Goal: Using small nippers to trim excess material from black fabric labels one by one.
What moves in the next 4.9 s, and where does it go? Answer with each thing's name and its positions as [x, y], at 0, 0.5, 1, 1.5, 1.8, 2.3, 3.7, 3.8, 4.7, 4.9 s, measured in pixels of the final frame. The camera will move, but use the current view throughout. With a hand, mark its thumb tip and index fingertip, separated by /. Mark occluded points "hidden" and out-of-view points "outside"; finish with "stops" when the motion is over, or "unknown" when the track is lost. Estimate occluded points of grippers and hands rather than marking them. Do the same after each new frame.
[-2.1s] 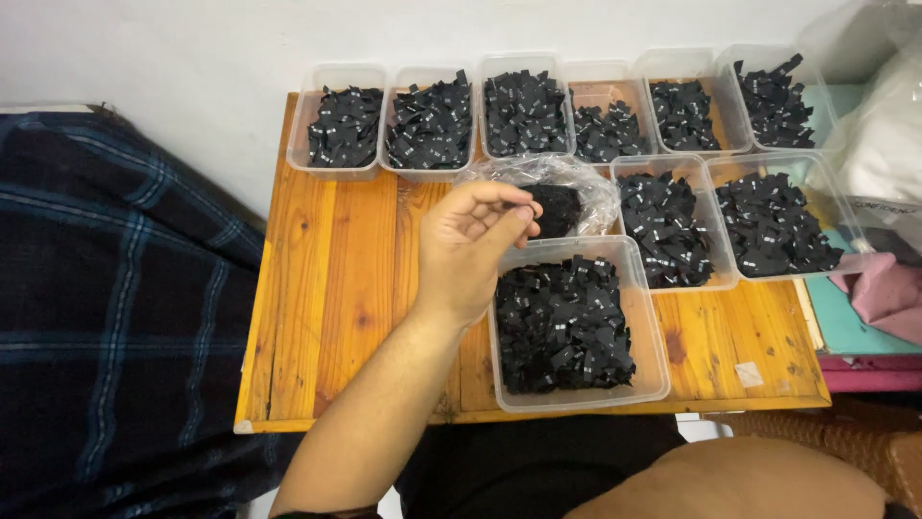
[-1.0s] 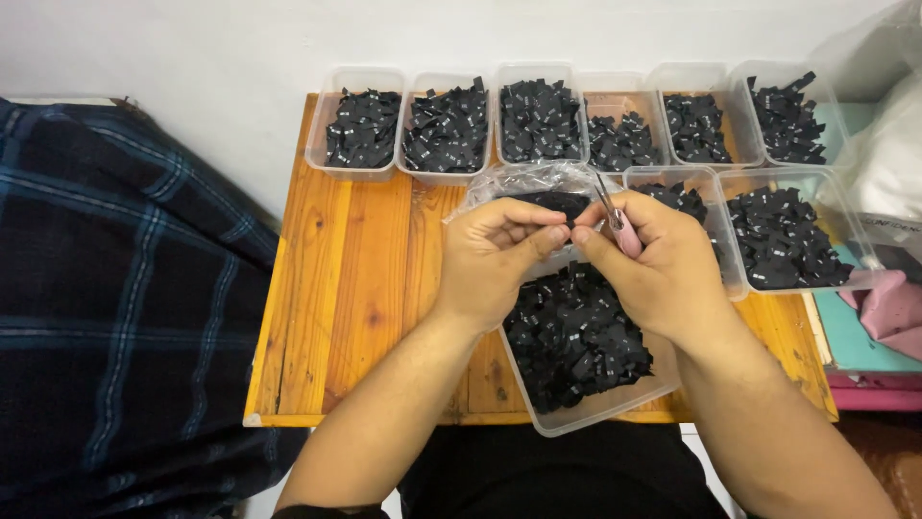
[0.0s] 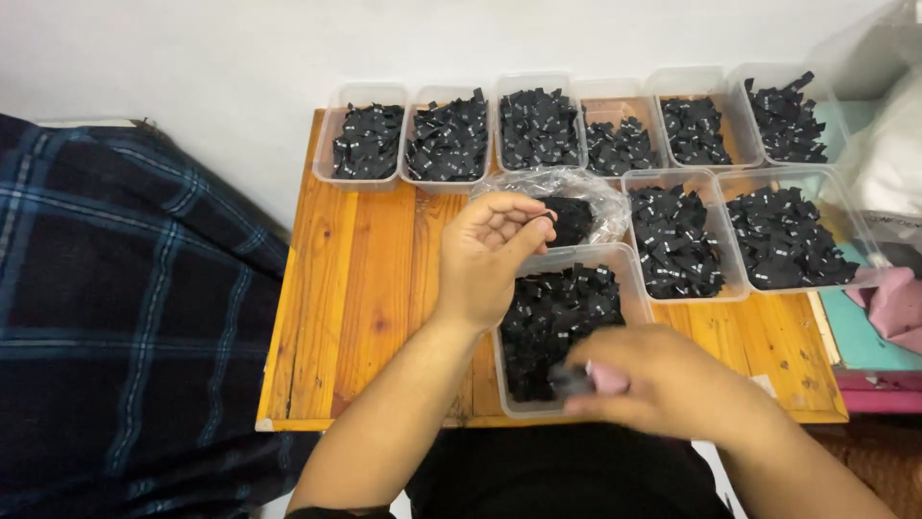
pink-handled nippers: [594, 378] [587, 242] [587, 242] [586, 241] [588, 241] [589, 244] [628, 226] [649, 215] [729, 231] [731, 239]
small black fabric label: [552, 216] [552, 216] [554, 218] [554, 219] [555, 218] [556, 221] [577, 235] [589, 228] [706, 221] hidden
left hand: [547, 223]/[542, 211] [549, 220]/[533, 202] [552, 222]/[526, 198] [553, 224]/[524, 200] [553, 225]/[525, 199] [555, 228]/[528, 200] [570, 243]/[559, 202] [565, 238]/[557, 209] [528, 299]/[582, 292] [549, 290]/[575, 290]
right hand: [580, 384]/[579, 349] [589, 241]/[568, 249] [589, 241]/[569, 252] [588, 238]/[570, 256] [588, 239]/[570, 256] [588, 241]/[572, 257] [591, 229]/[593, 227] [604, 222]/[608, 224] [707, 231]/[703, 211] [696, 233]/[675, 226]

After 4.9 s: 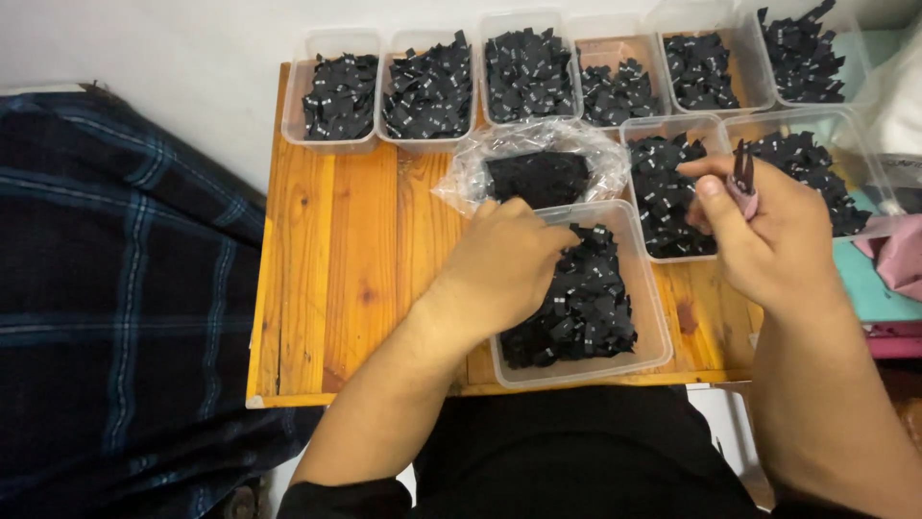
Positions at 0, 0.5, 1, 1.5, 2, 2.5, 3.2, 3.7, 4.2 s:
pink-handled nippers: [743, 189] [690, 221] [684, 227] [674, 238] [657, 250] [654, 244] [654, 233] [653, 230] [659, 222]
small black fabric label: hidden hidden hidden [582, 269] [601, 259] [593, 239] [590, 231] [586, 226] [586, 222]
left hand: [544, 252]/[572, 250] [530, 261]/[543, 272] [558, 274]/[562, 286] [591, 277]/[591, 266] [592, 264]/[594, 264] [585, 230]/[590, 222] [579, 212]/[584, 201] [575, 216]/[579, 209] [590, 234]/[586, 207]
right hand: [704, 183]/[682, 176] [652, 212]/[653, 229] [643, 218]/[630, 203] [624, 253]/[614, 227] [614, 262]/[617, 258] [597, 264]/[597, 245] [601, 247]/[611, 240] [601, 242]/[608, 234] [598, 229]/[600, 213]

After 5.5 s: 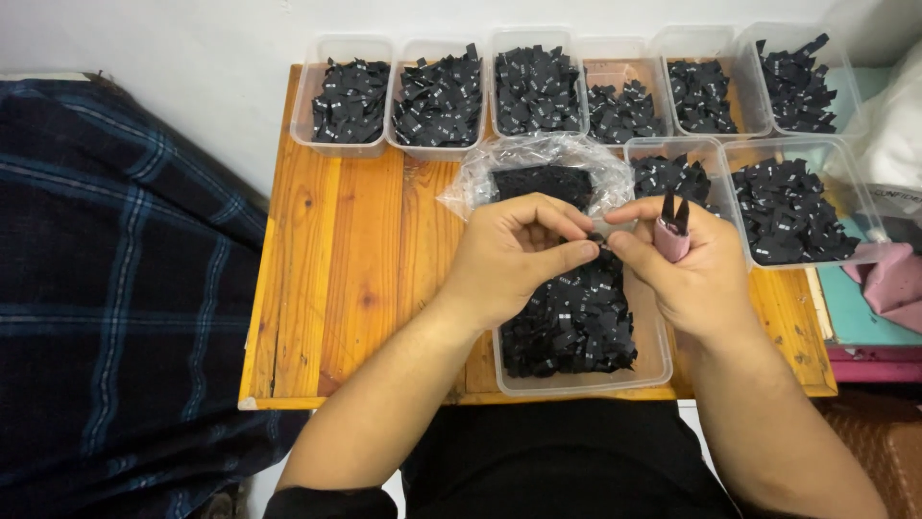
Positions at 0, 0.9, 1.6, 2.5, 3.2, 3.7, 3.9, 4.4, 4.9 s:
pink-handled nippers: [671, 232] [648, 204] [621, 193] [586, 214] [583, 203] stops
small black fabric label: [598, 241] [582, 214] [536, 198] [539, 200] [534, 198] stops
left hand: [597, 246]/[582, 235] [566, 208]/[579, 198] [560, 195]/[561, 180] [564, 188]/[567, 182] [555, 186]/[558, 179] stops
right hand: [611, 236]/[612, 216] [596, 209]/[599, 200] [626, 203]/[589, 210] [597, 217]/[574, 242] [593, 203]/[578, 246] [589, 199]/[577, 245] [588, 198]/[575, 245] [596, 202]/[577, 240] [593, 207]/[572, 239]

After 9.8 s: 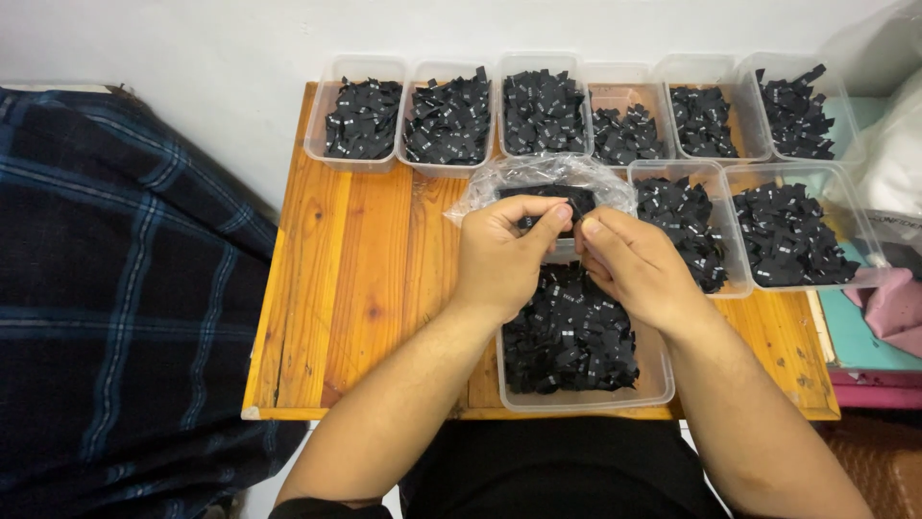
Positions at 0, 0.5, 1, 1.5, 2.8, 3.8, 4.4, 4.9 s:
pink-handled nippers: [582, 218] [584, 219] [583, 220] [585, 217] [690, 210] [630, 242] [642, 227] [660, 219]
small black fabric label: [537, 219] [536, 218] [538, 221] [537, 219] [541, 232] [585, 238] [589, 232] [591, 226]
left hand: [563, 204]/[567, 195] [562, 205]/[566, 196] [564, 210]/[566, 201] [561, 205]/[563, 196] [564, 232]/[589, 213] [584, 232]/[582, 223] stops
right hand: [591, 218]/[575, 257] [594, 218]/[579, 256] [592, 221]/[576, 259] [595, 217]/[579, 253] [646, 212]/[648, 220] [594, 248]/[597, 238] [591, 228]/[596, 222] [610, 223]/[611, 219]

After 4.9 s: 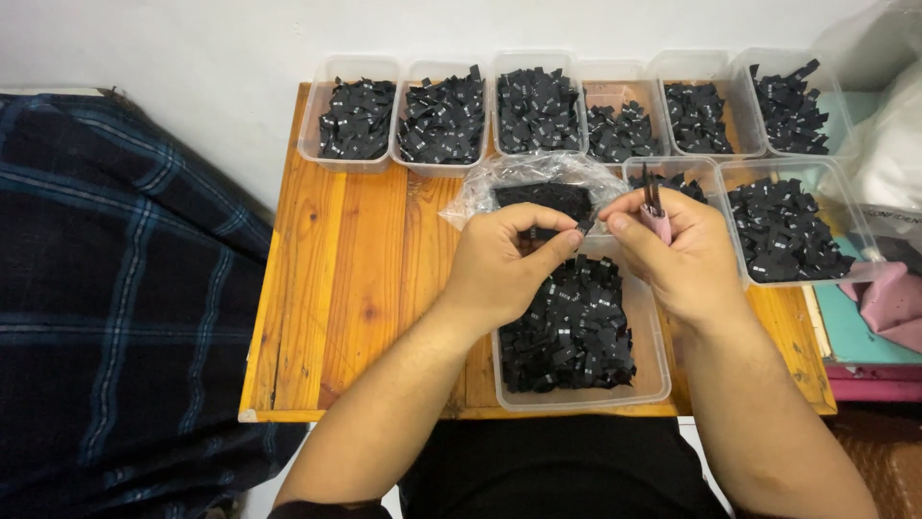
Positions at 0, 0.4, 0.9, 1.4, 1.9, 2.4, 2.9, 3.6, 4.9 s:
pink-handled nippers: [654, 216] [640, 218] [593, 235] [591, 234] [590, 234] [591, 226] [589, 232] [591, 227] [773, 208]
small black fabric label: [585, 223] [582, 224] [565, 217] [568, 222] [568, 222] [568, 219] [569, 222] [571, 222] [722, 199]
left hand: [573, 234]/[573, 227] [574, 230]/[574, 222] [562, 219]/[566, 213] [567, 221]/[566, 218] [568, 224]/[569, 221] [566, 218]/[567, 213] [570, 225]/[572, 220] [567, 221]/[572, 215] [568, 232]/[576, 200]
right hand: [604, 221]/[606, 216] [598, 221]/[596, 215] [598, 232]/[576, 242] [592, 227]/[574, 245] [591, 227]/[574, 249] [598, 222]/[582, 245] [594, 229]/[578, 250] [597, 219]/[582, 242] [731, 207]/[737, 211]

